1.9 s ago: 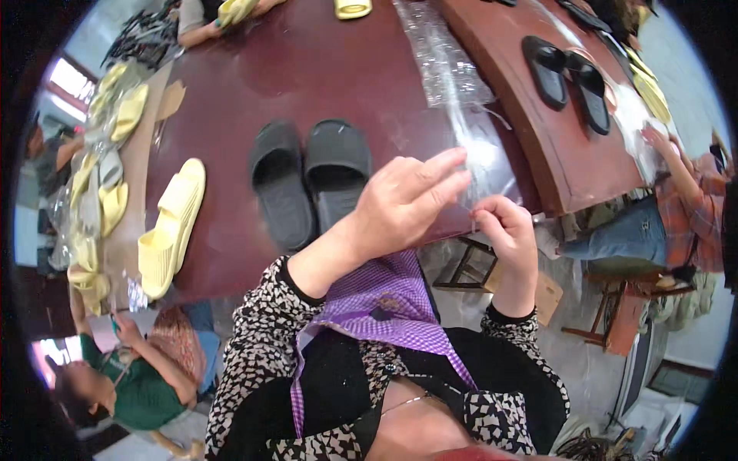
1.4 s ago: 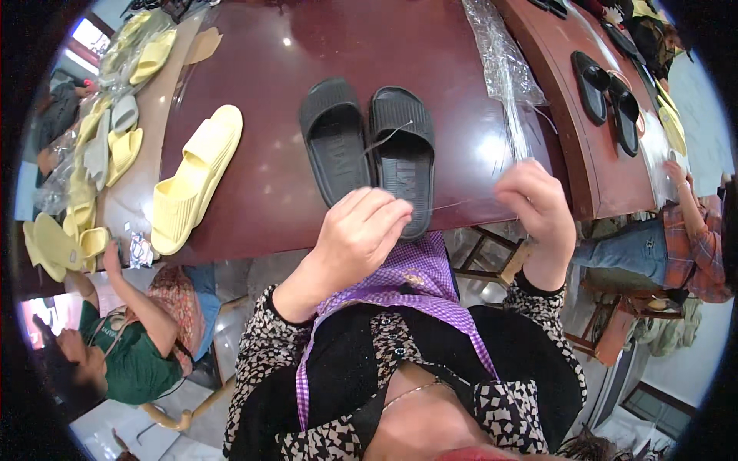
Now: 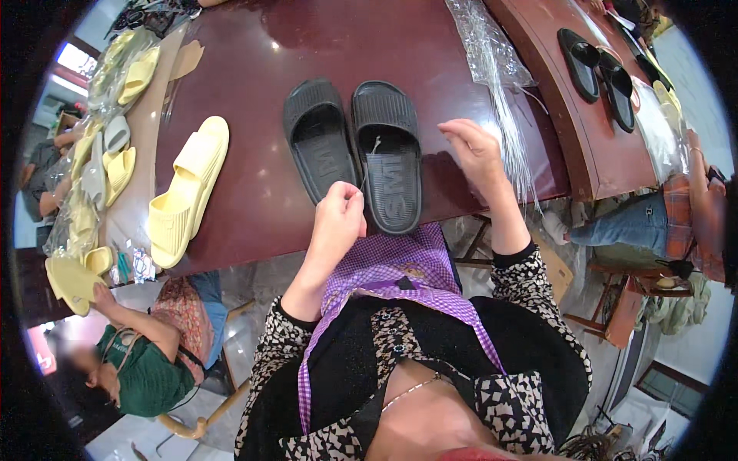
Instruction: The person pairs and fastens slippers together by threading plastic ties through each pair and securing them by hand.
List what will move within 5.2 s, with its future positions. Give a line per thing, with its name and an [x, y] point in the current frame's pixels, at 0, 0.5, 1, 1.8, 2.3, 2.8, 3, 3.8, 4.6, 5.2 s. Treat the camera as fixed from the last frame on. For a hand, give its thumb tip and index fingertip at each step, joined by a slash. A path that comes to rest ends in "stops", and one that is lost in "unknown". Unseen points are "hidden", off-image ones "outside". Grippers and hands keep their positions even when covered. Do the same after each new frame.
black slipper: [319, 138] [319, 138] [319, 138] [319, 138] [319, 138] [319, 138] [319, 138] [310, 135] [312, 180] [317, 184]
black slipper: [387, 156] [387, 156] [387, 156] [387, 156] [387, 156] [387, 156] [384, 159] [384, 159] [370, 169] [377, 174]
thin plastic tie: [369, 167] [370, 142] [361, 121] [358, 145] [366, 154] [366, 145] [364, 136] [309, 74] [299, 87] [326, 88]
left hand: [359, 193]/[356, 196] [368, 157]/[370, 161] [388, 136]/[391, 139] [346, 209]/[344, 207] [324, 157]/[326, 151] [329, 133]/[330, 129] [325, 120]/[327, 116] [330, 120]/[333, 116] [298, 91]/[293, 77] [318, 93]/[322, 91]
right hand: [450, 133]/[445, 125] [425, 94]/[422, 87] [364, 81]/[375, 80] [366, 74]/[370, 75] [372, 71]/[374, 69] [378, 68]/[377, 68] [363, 81]/[361, 78] [318, 80]/[317, 79] [304, 87]/[303, 82] [339, 85]/[336, 81]

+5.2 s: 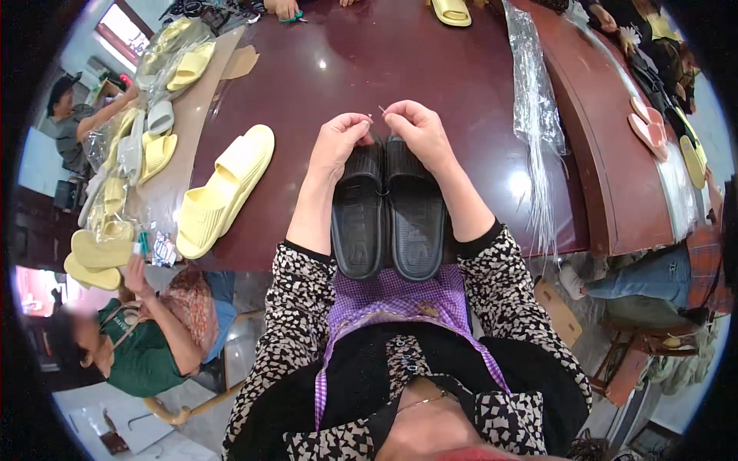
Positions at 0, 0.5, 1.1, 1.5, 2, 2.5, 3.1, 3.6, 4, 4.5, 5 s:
black slipper: [359, 210] [352, 197] [355, 204] [354, 204] [359, 211] [359, 211] [359, 211] [359, 211] [359, 211] [348, 210] [460, 181]
black slipper: [415, 210] [413, 207] [413, 209] [412, 210] [419, 223] [419, 223] [419, 223] [419, 223] [416, 200] [405, 186] [505, 146]
thin plastic tie: [377, 120] [376, 127] [378, 129] [376, 129] [381, 137] [381, 137] [381, 137] [381, 137] [381, 137] [380, 122] hidden
left hand: [367, 122]/[371, 121] [369, 124]/[375, 124] [371, 128]/[376, 127] [372, 130]/[377, 130] [324, 116]/[327, 108] [320, 114]/[325, 108] [314, 114]/[319, 108] [314, 112]/[319, 104] [314, 110]/[318, 103] [311, 113]/[314, 106] [307, 119]/[310, 112]
right hand: [389, 119]/[386, 114] [385, 128]/[387, 126] [386, 130]/[388, 127] [383, 128]/[383, 127] [436, 127]/[440, 108] unknown

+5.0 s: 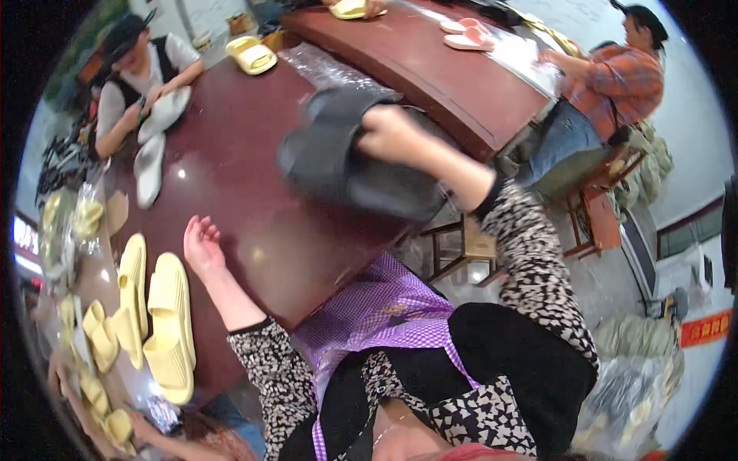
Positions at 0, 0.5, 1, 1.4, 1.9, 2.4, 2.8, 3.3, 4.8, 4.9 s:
black slipper: [346, 179] [436, 40] stops
black slipper: [363, 129] [483, 41] stops
yellow slipper: [170, 355] [170, 355] [170, 355] [170, 355] [170, 355] [170, 355] [170, 355] [170, 355] [193, 322] [198, 316]
yellow slipper: [170, 297] [170, 297] [170, 297] [170, 297] [170, 297] [170, 297] [170, 297] [170, 297] [210, 259] [216, 252]
thin plastic tie: hidden hidden hidden hidden hidden [375, 204] [367, 235] [297, 261] [271, 212] [271, 214]
left hand: [195, 222]/[194, 216] [195, 220]/[196, 214] [192, 219]/[194, 212] [193, 214]/[194, 209] [350, 166]/[351, 155] [357, 163]/[359, 147] [388, 182]/[390, 170] [319, 213]/[335, 209] [167, 334]/[150, 337] [171, 329]/[152, 330]
right hand: [363, 137]/[354, 124] [427, 85]/[426, 81] [413, 119]/[418, 115] [426, 105]/[429, 108] [380, 155]/[381, 160] [382, 140]/[386, 136] [385, 126]/[388, 130] [371, 147]/[360, 135] [259, 208]/[259, 218] [260, 208]/[261, 219]

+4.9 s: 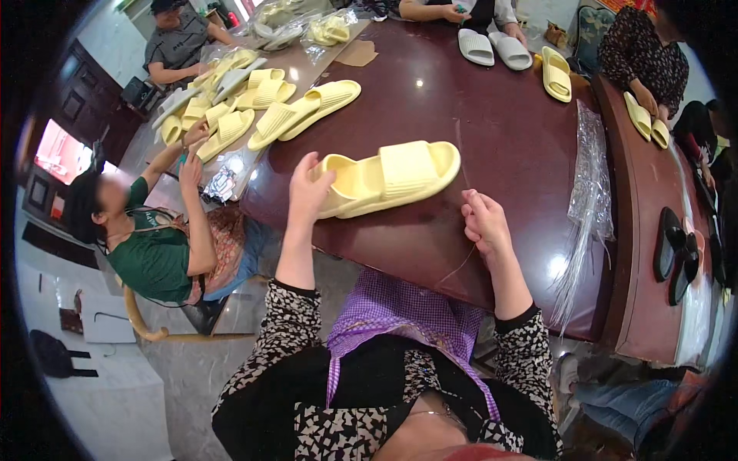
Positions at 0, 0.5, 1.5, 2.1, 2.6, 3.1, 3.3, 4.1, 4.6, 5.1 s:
yellow slipper: [351, 187] [370, 190] [430, 203] stops
yellow slipper: [409, 172] [475, 183] [484, 228] stops
thin plastic tie: [473, 202] [501, 245] [456, 212] [435, 226] [406, 235] [460, 272] [475, 288] [480, 287] [476, 234] [476, 231]
left hand: [329, 172]/[312, 155] [348, 176]/[340, 149] [453, 205]/[456, 202] [421, 221]/[424, 223] [397, 260]/[396, 260] [435, 289]/[437, 281] [458, 296]/[461, 289] [459, 298]/[458, 295] [460, 259]/[458, 256] [465, 232]/[462, 231]
right hand: [472, 191]/[464, 196] [517, 183]/[513, 195] [469, 212]/[461, 215] [446, 243]/[444, 236] [426, 239]/[418, 232] [484, 265]/[481, 261] [495, 274]/[492, 270] [498, 280]/[497, 277] [492, 245]/[491, 240] [525, 196]/[530, 203]

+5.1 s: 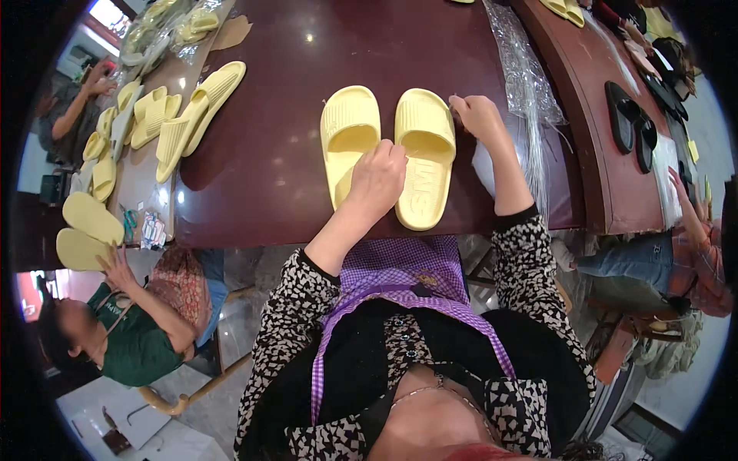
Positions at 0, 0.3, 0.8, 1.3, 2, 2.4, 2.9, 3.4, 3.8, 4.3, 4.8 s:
yellow slipper: [351, 145] [351, 145] [351, 145] [352, 152] [360, 179] [359, 180] stops
yellow slipper: [423, 158] [423, 158] [412, 159] [410, 164] [414, 177] stops
thin plastic tie: [413, 156] [405, 150] [360, 79] [327, 86] [364, 100] [376, 89] [370, 96] [370, 99] stops
left hand: [401, 161]/[397, 161] [395, 161]/[393, 157] [385, 150]/[383, 145] [384, 149]/[382, 142] [355, 87]/[360, 84] [361, 93]/[365, 94] [358, 95]/[364, 102] [357, 98]/[363, 104] [358, 99]/[363, 106] stops
right hand: [453, 101]/[461, 107] [439, 94]/[447, 98] [362, 81]/[365, 83] [341, 94]/[346, 96] [371, 110]/[369, 111] [381, 96]/[377, 96] [380, 103]/[378, 104] [380, 104]/[380, 108] [379, 105]/[378, 108] stops

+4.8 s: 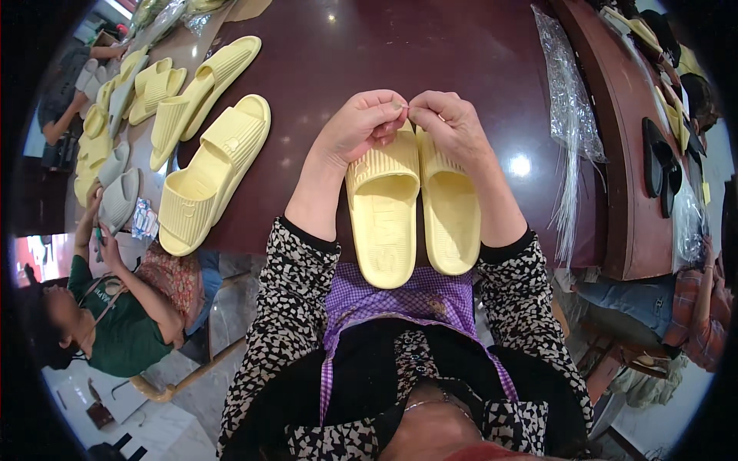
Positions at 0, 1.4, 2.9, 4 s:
yellow slipper: [384, 207] [663, 131] [646, 110] [646, 110]
yellow slipper: [450, 204] [688, 138] [676, 132] [676, 132]
yellow slipper: [193, 203] [193, 203] [340, 197] [377, 169]
yellow slipper: [235, 135] [235, 135] [449, 169] [453, 174]
left hand: [399, 104]/[403, 113] [360, 77]/[363, 68] [280, 212]/[278, 186] [298, 102]/[301, 95]
right hand: [413, 113]/[410, 113] [688, 124]/[690, 119] [497, 162]/[479, 160] [581, 207]/[584, 203]

